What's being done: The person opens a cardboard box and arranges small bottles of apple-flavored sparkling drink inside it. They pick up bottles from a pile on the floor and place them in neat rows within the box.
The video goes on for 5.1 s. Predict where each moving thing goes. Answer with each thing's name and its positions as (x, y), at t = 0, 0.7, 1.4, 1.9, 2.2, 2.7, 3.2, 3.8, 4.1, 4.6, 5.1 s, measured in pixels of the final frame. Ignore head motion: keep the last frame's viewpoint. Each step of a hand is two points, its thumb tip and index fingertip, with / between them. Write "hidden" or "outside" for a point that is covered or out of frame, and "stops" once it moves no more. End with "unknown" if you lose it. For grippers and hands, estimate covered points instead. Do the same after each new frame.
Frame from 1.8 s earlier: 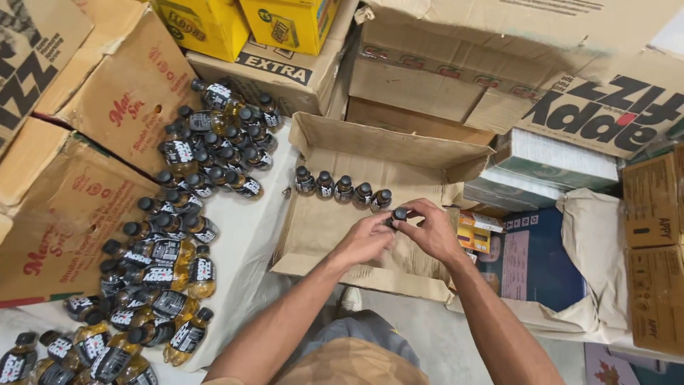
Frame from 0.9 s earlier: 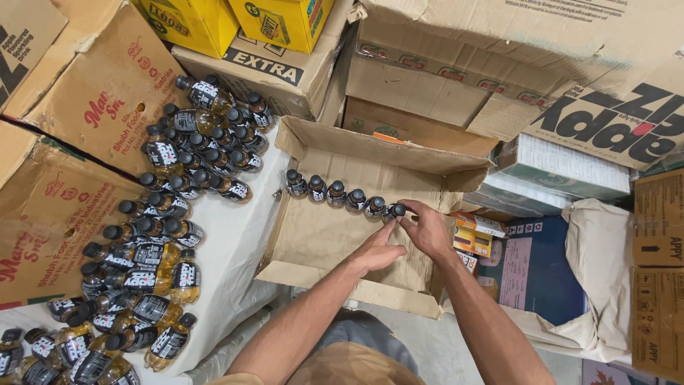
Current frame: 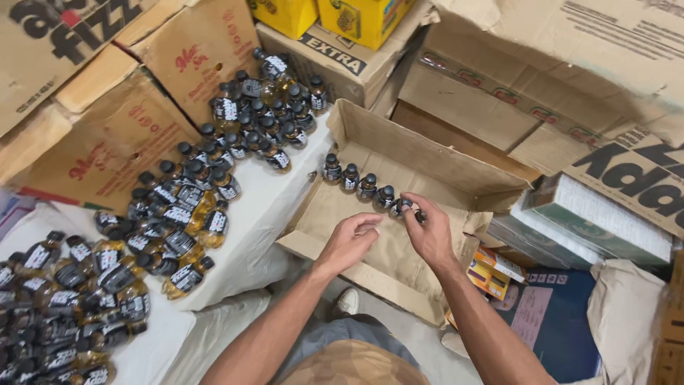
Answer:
small black-capped Appy Fizz bottle: (215, 222) (215, 222) (209, 221) (226, 224) (285, 224) (398, 249) (446, 239) (438, 228) stops
left hand: (373, 234)/(382, 217) (221, 247)/(221, 232) (206, 237)/(192, 229) (195, 243)/(203, 221) (258, 240)/(263, 217) (376, 250)/(386, 235) (426, 262)/(435, 245) (429, 251)/(431, 238) (429, 252)/(433, 240) (403, 248)/(417, 238) (309, 214)/(319, 191)
right hand: (406, 209)/(400, 195) (243, 243)/(246, 229) (213, 227)/(225, 221) (211, 227)/(220, 222) (265, 238)/(284, 211) (385, 261)/(406, 236) (441, 249)/(454, 229) (438, 236)/(446, 213) (439, 238)/(449, 212) (453, 231)/(458, 205) (379, 205)/(378, 183)

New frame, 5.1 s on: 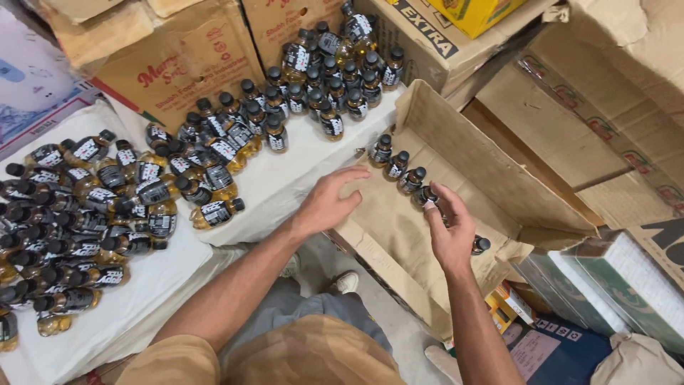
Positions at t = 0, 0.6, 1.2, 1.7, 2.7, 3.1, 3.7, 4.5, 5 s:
small black-capped Appy Fizz bottle: (277, 135) (277, 135) (275, 130) (300, 136) (474, 275) (489, 267) (488, 258) stops
left hand: (355, 195)/(371, 174) (256, 170)/(261, 144) (247, 142)/(253, 111) (264, 137)/(276, 109) (463, 256)/(466, 252) (471, 250)/(464, 258) (483, 240)/(472, 253) stops
right hand: (428, 207)/(434, 185) (292, 164)/(298, 139) (258, 127)/(268, 110) (283, 132)/(294, 120) (487, 279)/(500, 268) (503, 274)/(514, 264) (499, 268)/(511, 252) stops

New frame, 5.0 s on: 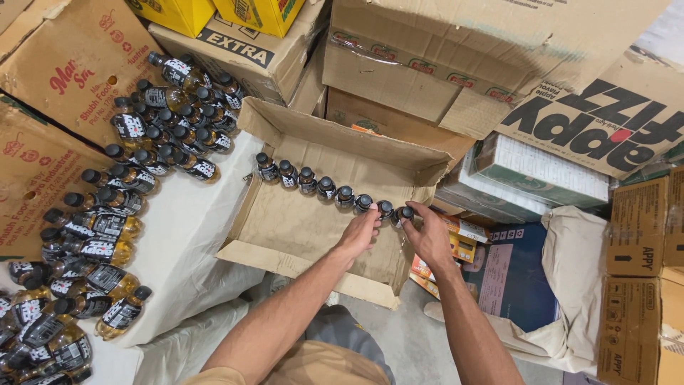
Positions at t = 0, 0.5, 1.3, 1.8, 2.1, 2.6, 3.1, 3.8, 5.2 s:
small black-capped Appy Fizz bottle: (198, 167) (198, 167) (198, 167) (193, 163) (190, 164) (201, 180) (250, 183) (248, 182) (240, 185)
left hand: (376, 205)/(379, 216) (372, 216)/(373, 221) (220, 212)/(230, 202) (158, 188)/(171, 176) (146, 171)/(172, 168) (169, 184)/(186, 176) (202, 165)/(230, 170) (202, 164)/(233, 172) (163, 141)/(189, 144)
right hand: (404, 220)/(406, 202) (402, 216)/(405, 198) (249, 225)/(248, 206) (172, 176)/(180, 151) (167, 174)/(171, 155) (178, 186)/(189, 170) (238, 184)/(246, 171) (242, 186)/(249, 171) (190, 149)/(198, 123)

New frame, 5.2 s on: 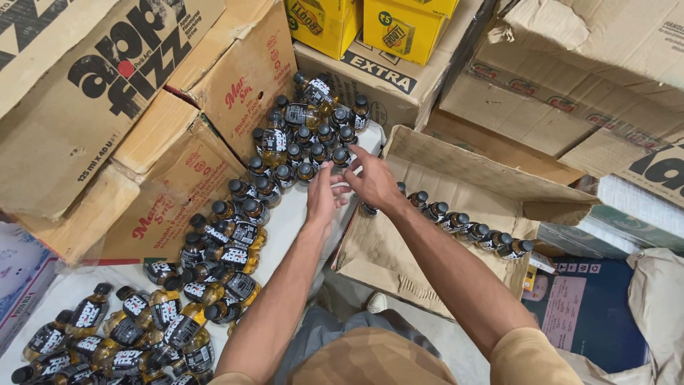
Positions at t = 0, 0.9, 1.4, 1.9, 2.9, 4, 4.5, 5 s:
small black-capped Appy Fizz bottle: (341, 158) (361, 165) (403, 210) (394, 213) hidden hidden hidden hidden
small black-capped Appy Fizz bottle: (306, 173) (306, 173) (306, 173) (306, 173) (306, 173) (308, 177) (321, 186) (329, 189)
left hand: (325, 162)/(333, 164) (325, 164)/(361, 170) (387, 203)/(400, 215) (387, 212)/(385, 209) (356, 204)/(360, 196) (288, 184)/(296, 175) (302, 191)/(310, 186) (309, 201)/(323, 205)
right hand: (345, 171)/(348, 145) (360, 176)/(358, 154) (401, 219)/(404, 202) (393, 219)/(392, 204) (390, 205)/(382, 188) (304, 186)/(300, 169) (320, 193)/(318, 177) (328, 196)/(328, 181)

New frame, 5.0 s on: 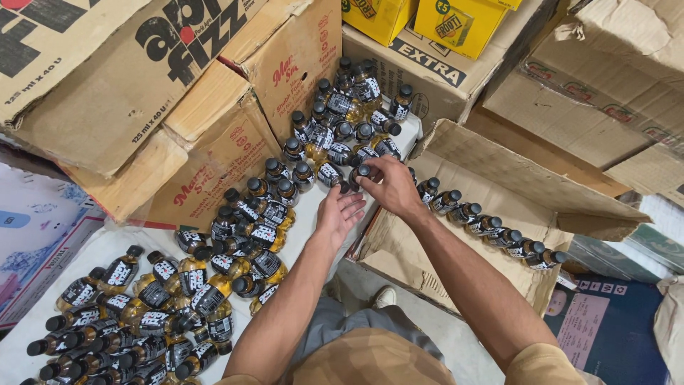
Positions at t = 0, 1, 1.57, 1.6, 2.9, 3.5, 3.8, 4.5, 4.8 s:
small black-capped Appy Fizz bottle: (362, 175) (377, 184) (443, 208) (445, 210) (441, 220) stops
small black-capped Appy Fizz bottle: (363, 155) (363, 155) (363, 155) (363, 155) (363, 155) (363, 155) (370, 167) (391, 176) (425, 196)
left hand: (340, 185)/(353, 191) (367, 196)/(348, 187) (414, 199)/(423, 204) (415, 201)/(424, 206) (433, 218)/(434, 219) (389, 203)/(391, 191) (364, 178)/(367, 178) (377, 180)/(377, 169) (419, 199)/(416, 183)
right hand: (362, 182)/(364, 167) (380, 189)/(381, 174) (455, 215)/(458, 198) (457, 218)/(460, 202) (466, 230)/(459, 215) (406, 195)/(403, 179) (379, 191)/(381, 174) (395, 179)/(400, 166) (435, 184)/(445, 184)

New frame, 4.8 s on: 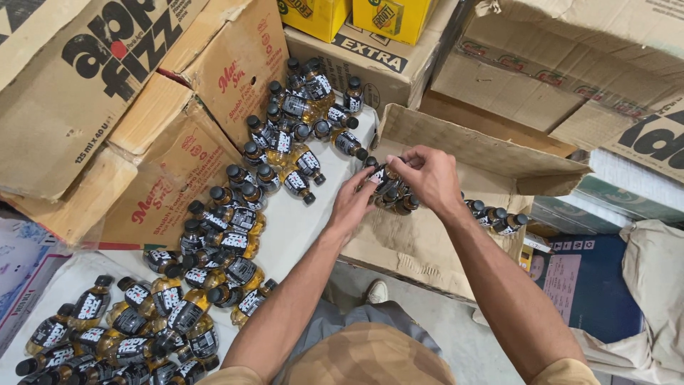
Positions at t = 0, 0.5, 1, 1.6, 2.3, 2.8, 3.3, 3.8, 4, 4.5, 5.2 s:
small black-capped Appy Fizz bottle: (382, 176) (435, 200) (438, 207) stops
small black-capped Appy Fizz bottle: (348, 144) (348, 144) (348, 144) (348, 144) (348, 144) (349, 143) (368, 167) (416, 177) (452, 201) (457, 219) (450, 218)
left hand: (378, 181)/(374, 166) (426, 198)/(423, 190) (417, 204)/(416, 207) (416, 205)/(414, 207) (355, 164)/(358, 164) (342, 145)/(347, 150) (347, 170)/(339, 163) (403, 180)/(398, 172) (439, 200)/(434, 191) (454, 211)/(446, 219) (452, 208)/(441, 215)
right hand: (389, 163)/(399, 162) (451, 201)/(447, 183) (447, 212)/(437, 204) (449, 207)/(438, 193) (379, 166)/(375, 152) (354, 155)/(355, 146) (381, 160)/(381, 150) (429, 168)/(433, 165) (464, 191)/(466, 183) (466, 224)/(458, 211) (460, 221)/(456, 208)

